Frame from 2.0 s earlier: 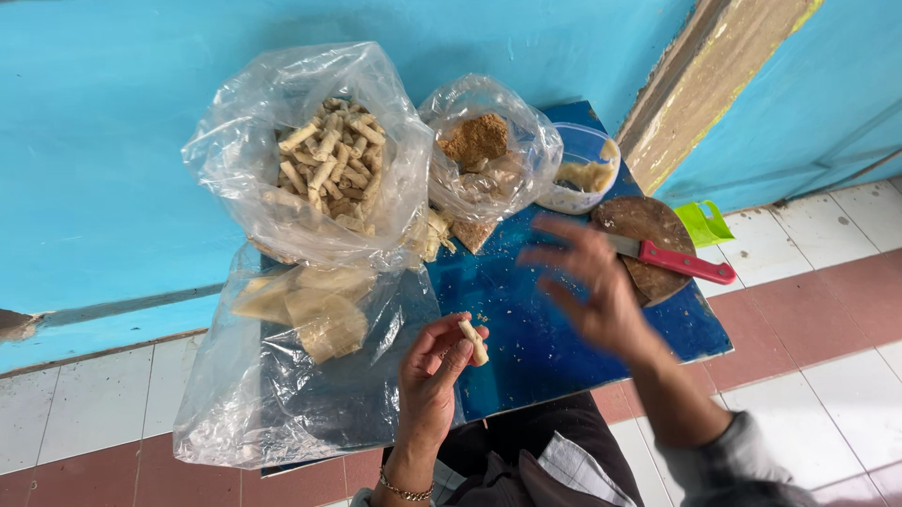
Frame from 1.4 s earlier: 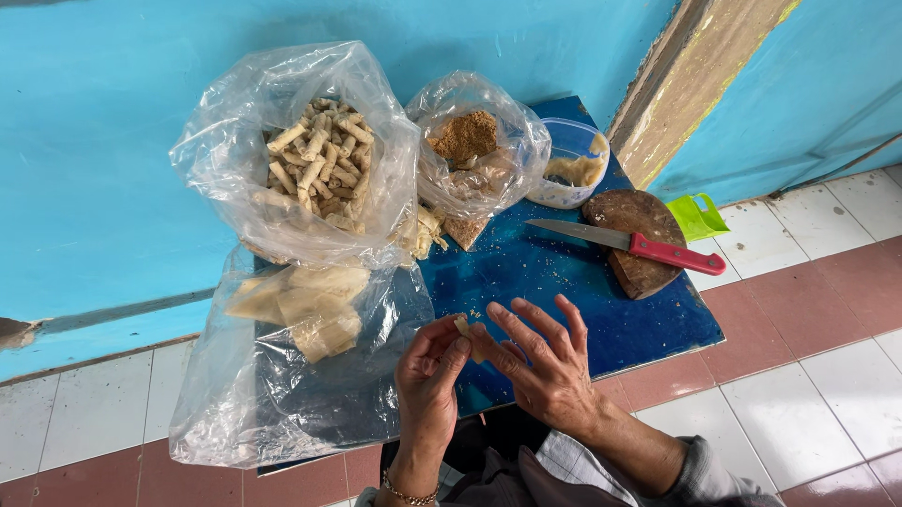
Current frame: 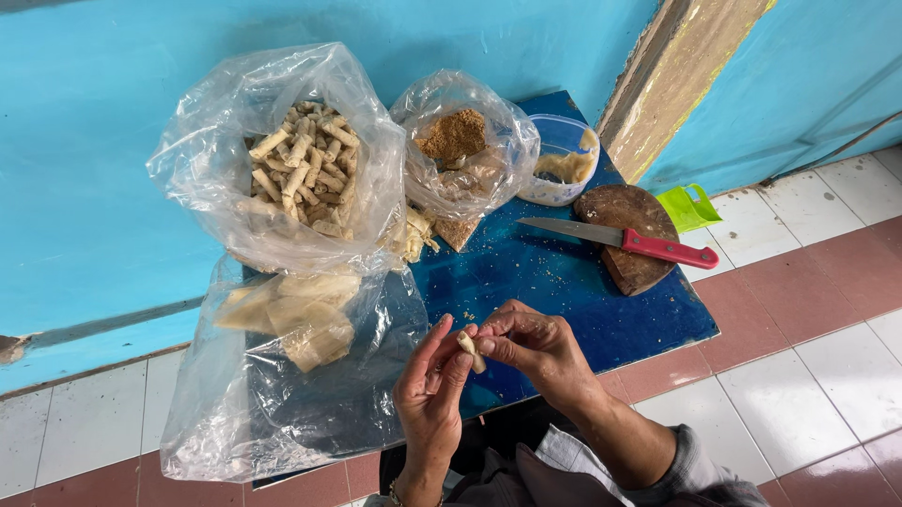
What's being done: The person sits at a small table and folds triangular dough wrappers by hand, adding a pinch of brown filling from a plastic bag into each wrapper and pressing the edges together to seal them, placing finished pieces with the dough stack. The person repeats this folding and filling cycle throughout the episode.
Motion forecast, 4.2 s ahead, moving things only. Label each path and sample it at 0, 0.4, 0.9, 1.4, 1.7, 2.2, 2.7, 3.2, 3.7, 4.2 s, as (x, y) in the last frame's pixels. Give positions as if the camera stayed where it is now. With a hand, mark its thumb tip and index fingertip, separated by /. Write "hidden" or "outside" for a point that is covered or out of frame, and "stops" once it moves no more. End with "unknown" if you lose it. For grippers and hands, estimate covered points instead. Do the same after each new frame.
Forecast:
small rolled dough piece: (469, 351) (463, 345) (478, 357) (389, 276) hidden hidden hidden hidden hidden hidden
clear plastic bag of dough wrappers: (289, 372) (289, 372) (289, 372) (289, 372) (289, 372) (289, 372) (314, 367) (280, 381) (362, 374) (384, 393)
left hand: (466, 359)/(449, 319) (464, 360)/(442, 326) (471, 366)/(449, 330) (384, 284)/(370, 254) (253, 258)/(250, 229) (306, 377)/(265, 358) (255, 485)/(202, 502) outside (357, 489)/(343, 469) (379, 484)/(383, 461)
right hand: (486, 345)/(480, 344) (483, 357)/(483, 340) (515, 371)/(512, 360) (542, 338)/(528, 332) (482, 332)/(469, 318) (326, 356)/(315, 331) (354, 482)/(327, 434) (319, 489)/(302, 468) (457, 405)/(459, 392) (470, 398)/(470, 390)

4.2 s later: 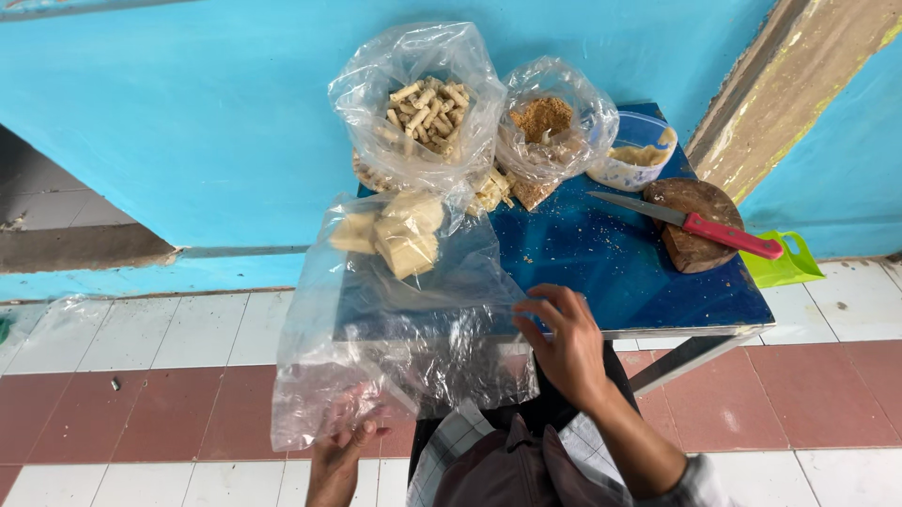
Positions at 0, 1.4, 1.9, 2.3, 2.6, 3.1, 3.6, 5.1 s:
clear plastic bag of dough wrappers: (395, 317) (420, 312) (441, 317) (450, 320) (447, 338) (447, 338) (447, 338) (425, 295)
stack of triangular dough wrappers: (409, 249) (409, 249) (429, 264) (436, 258) (404, 310) (396, 497) (499, 233) (487, 253)
left hand: (348, 412)/(365, 390) (404, 269)/(391, 259) (438, 234)/(418, 234) (441, 244)/(430, 251) (397, 318)/(394, 306) (440, 495)/(434, 417) (499, 223)/(476, 191) (344, 356)/(344, 338)
right hand: (514, 320)/(517, 304) (416, 402)/(404, 381) (421, 416)/(421, 394) (432, 412)/(432, 387) (450, 480)/(425, 418) outside/(438, 447) (506, 234)/(507, 211) (474, 376)/(465, 328)

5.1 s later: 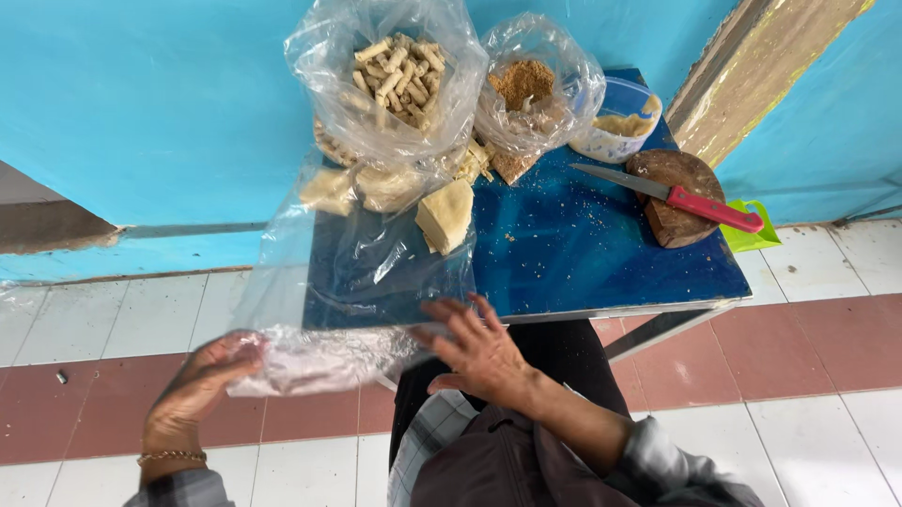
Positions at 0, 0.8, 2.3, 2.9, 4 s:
clear plastic bag of dough wrappers: (359, 275) (354, 246) (344, 283) stops
stack of triangular dough wrappers: (445, 217) (445, 217) (407, 164) (414, 160) (415, 153)
left hand: (268, 354)/(271, 330) (297, 292)/(293, 287) (406, 188)/(391, 173) (410, 177)/(399, 163) (424, 167)/(410, 152)
right hand: (432, 372)/(417, 315) (424, 305)/(420, 279) (425, 181)/(415, 162) (432, 163)/(427, 159) (424, 140)/(426, 140)

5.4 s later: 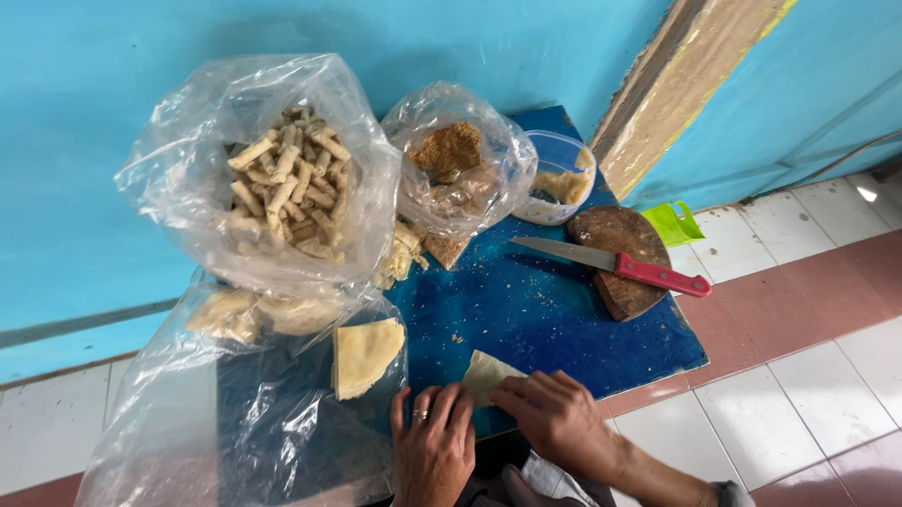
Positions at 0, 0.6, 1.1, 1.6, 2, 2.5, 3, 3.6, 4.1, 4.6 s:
single triangular dough wrapper: (488, 376) (503, 374) (503, 374) (503, 374) (503, 374) (503, 374) (503, 374) (503, 374) (510, 384) (509, 383)
small plastic spoon: hidden hidden hidden hidden hidden hidden (457, 219) (505, 280) (525, 383) (527, 383)
left hand: (467, 420)/(466, 395) (472, 404)/(474, 385) (480, 395)/(480, 379) (485, 398)/(485, 382) (483, 402)/(483, 386) (483, 401)/(485, 386) (484, 404)/(485, 390) (481, 403)/(482, 390) (501, 414)/(508, 386) (503, 413)/(510, 386)
right hand: (521, 413)/(495, 386) (546, 233)/(545, 217) (555, 271)/(537, 254) (527, 356)/(494, 340) (545, 357)/(503, 344) (515, 253)/(513, 238) (458, 211)/(453, 208) (537, 288)/(530, 280) (552, 389)/(541, 384) (554, 396)/(541, 388)

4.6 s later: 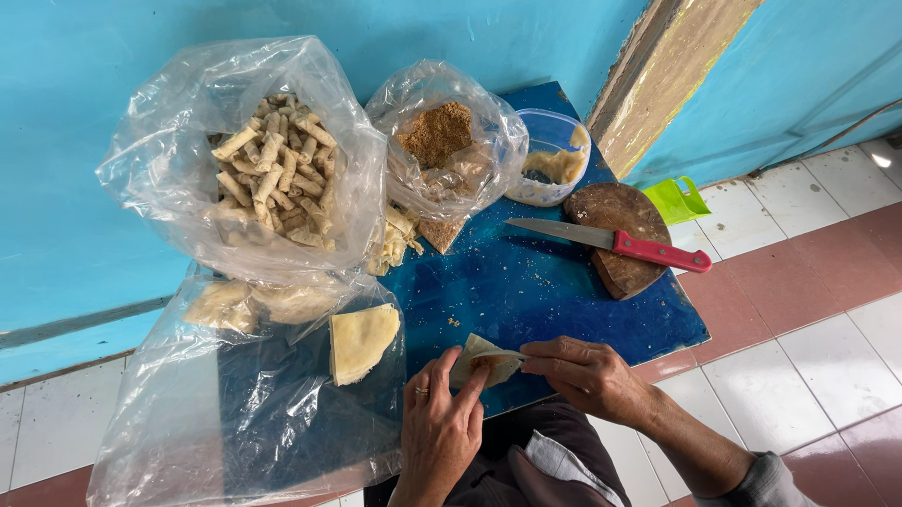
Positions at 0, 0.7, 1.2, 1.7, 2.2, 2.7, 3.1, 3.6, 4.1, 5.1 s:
small plastic spoon: (506, 361) (501, 344) (443, 163) hidden hidden hidden hidden hidden hidden hidden
left hand: (477, 400)/(484, 365) (468, 396)/(470, 372) (457, 387)/(448, 381) (469, 383)/(462, 371) (480, 400)/(470, 372) (477, 388)/(467, 362) (490, 403)/(483, 363) (489, 392)/(485, 365) (485, 369)/(478, 357) (480, 375)/(474, 358)
right hand: (542, 376)/(524, 366) (544, 351)/(532, 345) (450, 159)/(451, 148) (514, 376)/(522, 357) (499, 393)/(503, 372) (510, 391)/(506, 371) (506, 403)/(496, 376) (500, 380)/(493, 376) (493, 372)/(493, 358) (496, 385)/(491, 377)

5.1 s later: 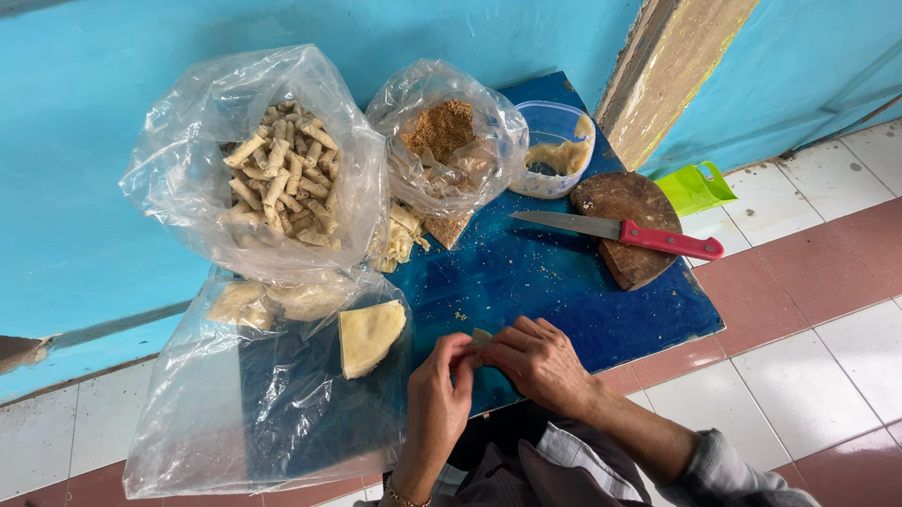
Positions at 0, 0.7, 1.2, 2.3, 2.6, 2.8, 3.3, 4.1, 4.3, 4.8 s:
single triangular dough wrapper: (478, 345) (475, 342) (475, 337) (464, 323) (459, 334) (450, 307) hidden hidden hidden hidden
single triangular dough wrapper: hidden hidden hidden hidden hidden hidden hidden (389, 290) (466, 300) (483, 357)
left hand: (474, 357)/(467, 341) (472, 353)/(466, 342) (470, 350)/(464, 342) (461, 333)/(456, 317) (459, 330)/(457, 332) (454, 365)/(446, 340) (335, 383)/(318, 367) (352, 356)/(327, 341) (354, 371)/(335, 355) (465, 390)/(463, 368)
right hand: (489, 367)/(484, 359) (484, 355)/(481, 346) (484, 351)/(484, 343) (480, 334)/(470, 313) (473, 345)/(466, 323) (464, 318)/(450, 297) (373, 370)/(351, 347) (403, 274)/(396, 276) (479, 319)/(470, 307) (514, 269)/(498, 251)

